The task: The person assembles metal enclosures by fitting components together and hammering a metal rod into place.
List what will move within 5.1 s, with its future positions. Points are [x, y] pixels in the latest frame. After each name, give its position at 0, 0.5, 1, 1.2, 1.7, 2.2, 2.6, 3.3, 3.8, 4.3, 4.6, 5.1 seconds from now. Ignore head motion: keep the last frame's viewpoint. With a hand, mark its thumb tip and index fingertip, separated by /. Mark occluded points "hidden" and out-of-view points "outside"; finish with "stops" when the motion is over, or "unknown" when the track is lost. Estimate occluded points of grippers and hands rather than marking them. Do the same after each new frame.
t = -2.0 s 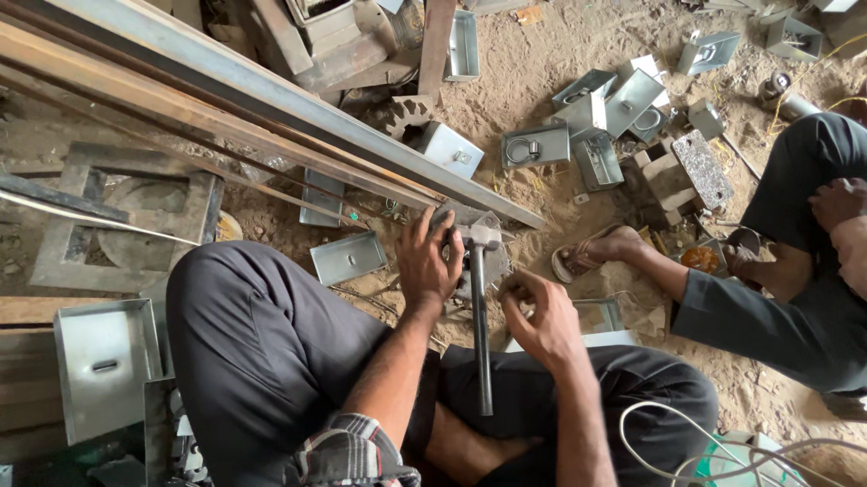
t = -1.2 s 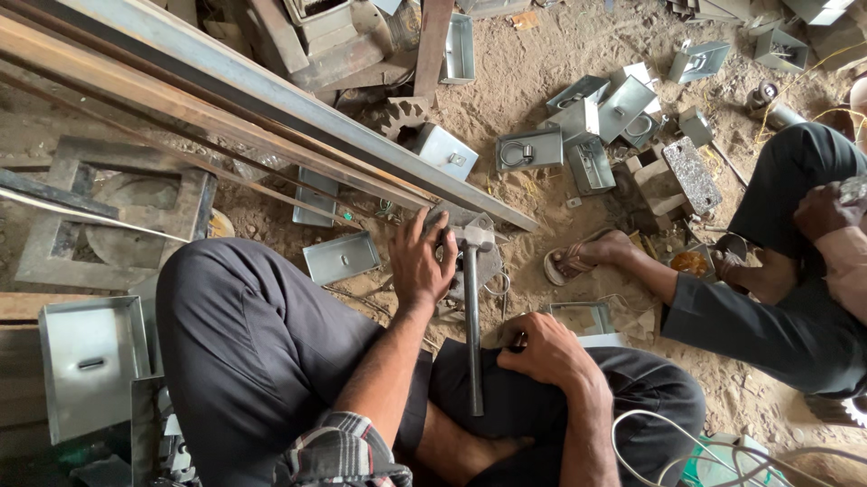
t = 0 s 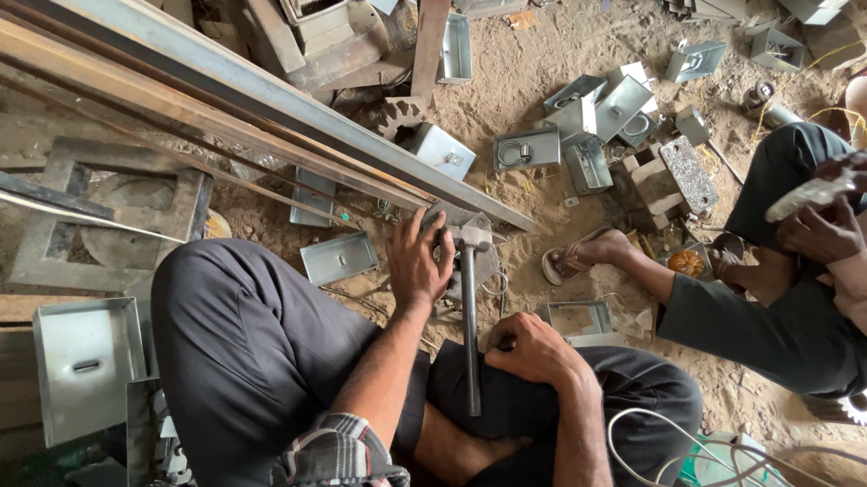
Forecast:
steel hammer with dark handle: [469, 291] [469, 291] [469, 290] [480, 291] [502, 258] [489, 274] [503, 259] [486, 264] stops
shiny metal latch with ring: hidden hidden [449, 263] [453, 264] [451, 237] stops
left hand: [448, 233]/[437, 215] [443, 232]/[435, 218] [429, 227]/[428, 207] [425, 237]/[422, 206] [416, 231]/[421, 209] stops
right hand: [490, 357]/[492, 348] [481, 348]/[488, 340] [473, 273]/[458, 285] [473, 275]/[458, 288] [483, 268]/[496, 252] [474, 278]/[499, 234] [489, 266]/[510, 221] [471, 274]/[494, 228] [473, 272]/[483, 233] [480, 263]/[485, 246] stops

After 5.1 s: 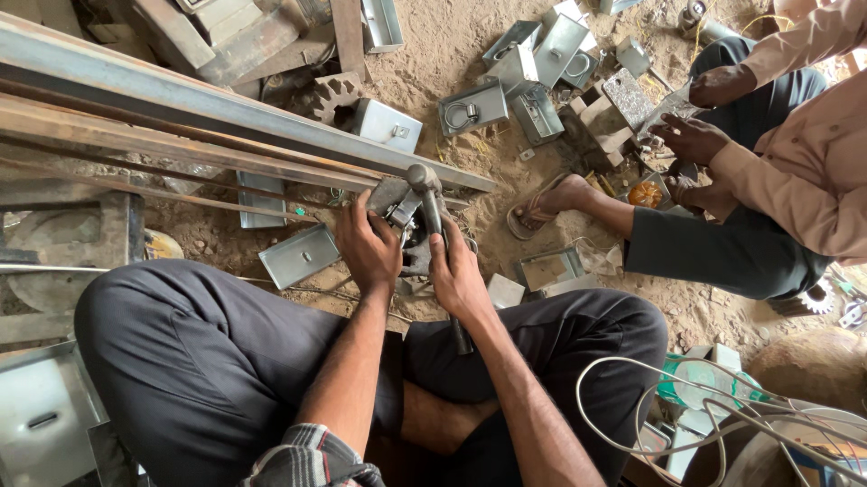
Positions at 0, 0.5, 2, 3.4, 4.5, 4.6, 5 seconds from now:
steel hammer with dark handle: [438, 237] [451, 231] [450, 230] [461, 240] stops
left hand: [371, 214]/[366, 190] [373, 214]/[365, 191] [374, 211]/[367, 190] [428, 225]/[394, 193] [412, 207]/[392, 197] [413, 214]/[394, 204] [402, 221]/[388, 202]
right hand: [435, 235]/[438, 214] [451, 230]/[450, 210] [450, 226]/[441, 216] [455, 233]/[449, 255] stops

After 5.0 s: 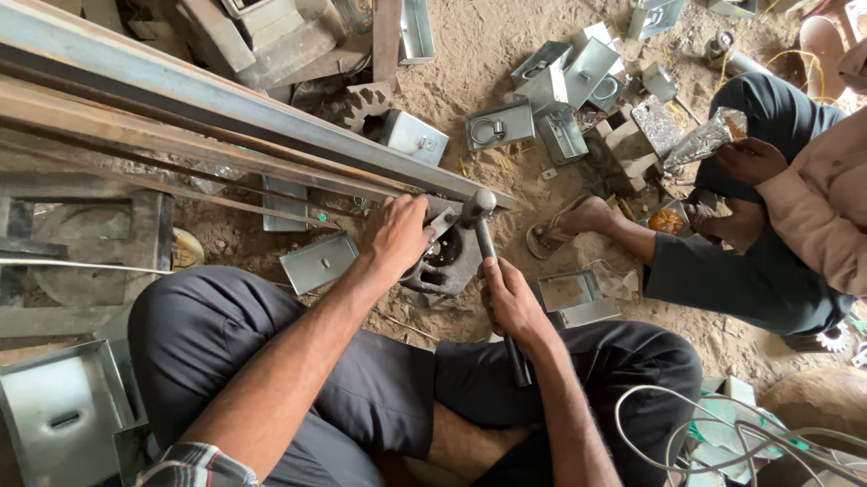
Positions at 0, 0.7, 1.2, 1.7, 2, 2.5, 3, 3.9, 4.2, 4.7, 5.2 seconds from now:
steel hammer with dark handle: [490, 264] [486, 264] [492, 237] [485, 252] [496, 232] [477, 248] [525, 301] [498, 295] [500, 267] [476, 267] [474, 266]
left hand: [432, 236]/[419, 216] [426, 220]/[406, 190] [425, 222]/[406, 192] [421, 220]/[408, 193] [418, 221]/[405, 193] [410, 221]/[400, 194] [411, 223]/[403, 193] stops
right hand: [489, 257]/[480, 280] [488, 255]/[476, 279] [493, 242]/[478, 261] [489, 250]/[472, 269] [497, 243]/[479, 260] [476, 248]/[470, 267] [529, 282]/[537, 290] [504, 273]/[506, 289] [504, 256]/[491, 277] [476, 266]/[469, 288] [474, 266]/[467, 286]

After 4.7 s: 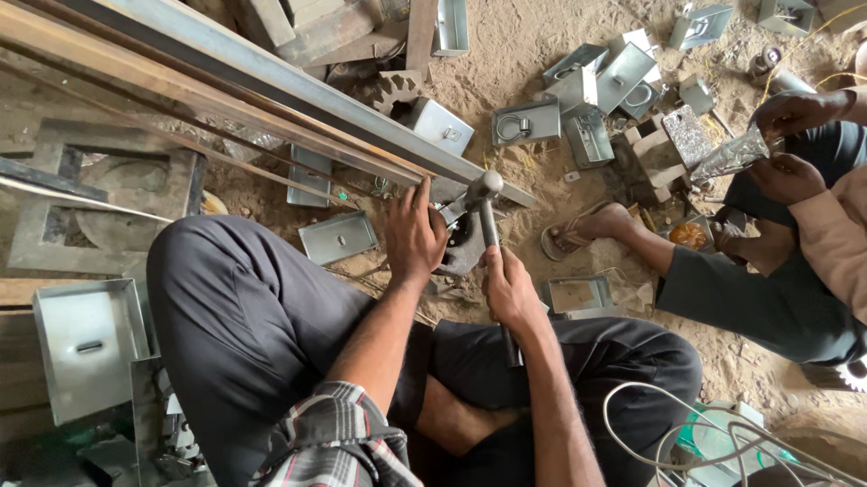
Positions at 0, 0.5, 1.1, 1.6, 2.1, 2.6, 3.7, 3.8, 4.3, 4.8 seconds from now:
steel hammer with dark handle: [493, 249] [491, 248] [493, 248] [493, 248] [493, 246] [492, 247] [525, 222] [536, 207] [524, 210] [506, 238]
right hand: [494, 248]/[484, 270] [491, 247]/[482, 267] [492, 247]/[483, 267] [492, 248]/[484, 267] [492, 248]/[484, 264] [490, 249]/[492, 255] [528, 228]/[506, 234] [537, 224]/[512, 221] [521, 225]/[503, 237] [510, 243]/[492, 259]

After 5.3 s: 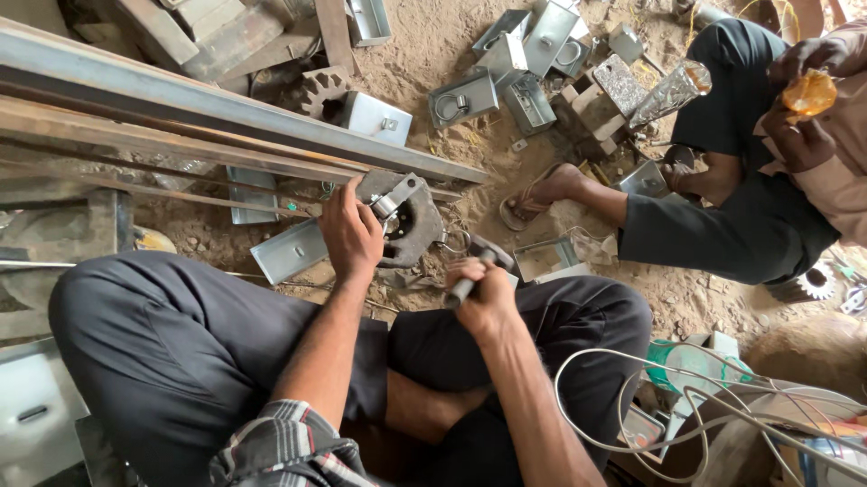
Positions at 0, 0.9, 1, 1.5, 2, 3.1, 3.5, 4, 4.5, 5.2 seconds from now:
steel hammer with dark handle: [474, 271] [490, 261] [476, 273] [477, 267] [465, 240] [427, 229] [465, 184] [455, 187] [462, 236] [481, 234]
shiny metal latch with ring: [390, 202] [390, 202] [389, 204] [392, 203] [392, 202] [391, 205] [393, 202] [396, 201] [403, 205] [397, 226]
left hand: [358, 202]/[357, 176] [360, 204]/[354, 176] [358, 204]/[353, 176] [360, 203]/[355, 175] [360, 204]/[355, 175] [363, 205]/[354, 176] [363, 202]/[356, 176] [362, 205]/[357, 179] [381, 204]/[377, 187] [362, 236]/[373, 232]
right hand: [478, 252]/[481, 264] [493, 243]/[492, 253] [478, 253]/[480, 263] [480, 249]/[480, 258] [472, 229]/[458, 247] [421, 234]/[426, 254] [460, 210]/[448, 225] [450, 207]/[448, 228] [465, 231]/[454, 253] [481, 224]/[469, 244]

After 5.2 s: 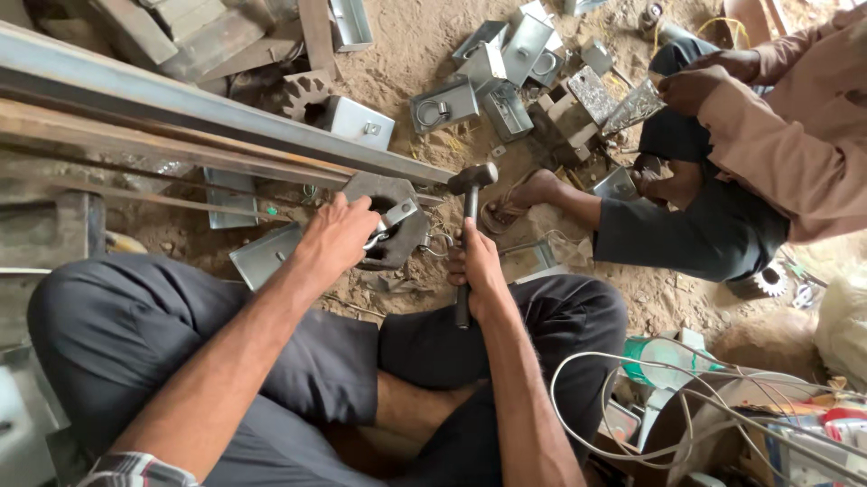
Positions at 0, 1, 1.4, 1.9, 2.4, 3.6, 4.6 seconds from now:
steel hammer with dark handle: [469, 230] [458, 219] [444, 191] [434, 185] [441, 206] [459, 269] [408, 249]
shiny metal latch with ring: [386, 223] [379, 202] [378, 193] [383, 194] [384, 193] [374, 200] [369, 206]
left hand: [352, 233]/[362, 229] [379, 197]/[343, 154] [368, 191]/[346, 160] [374, 194]/[346, 158] [375, 192]/[346, 160] [351, 197]/[335, 170] [348, 202]/[334, 172]
right hand: [469, 220]/[457, 240] [456, 211]/[446, 231] [443, 201]/[432, 224] [434, 199]/[426, 221] [448, 206]/[434, 228] [462, 253]/[465, 262] [416, 246]/[402, 272]

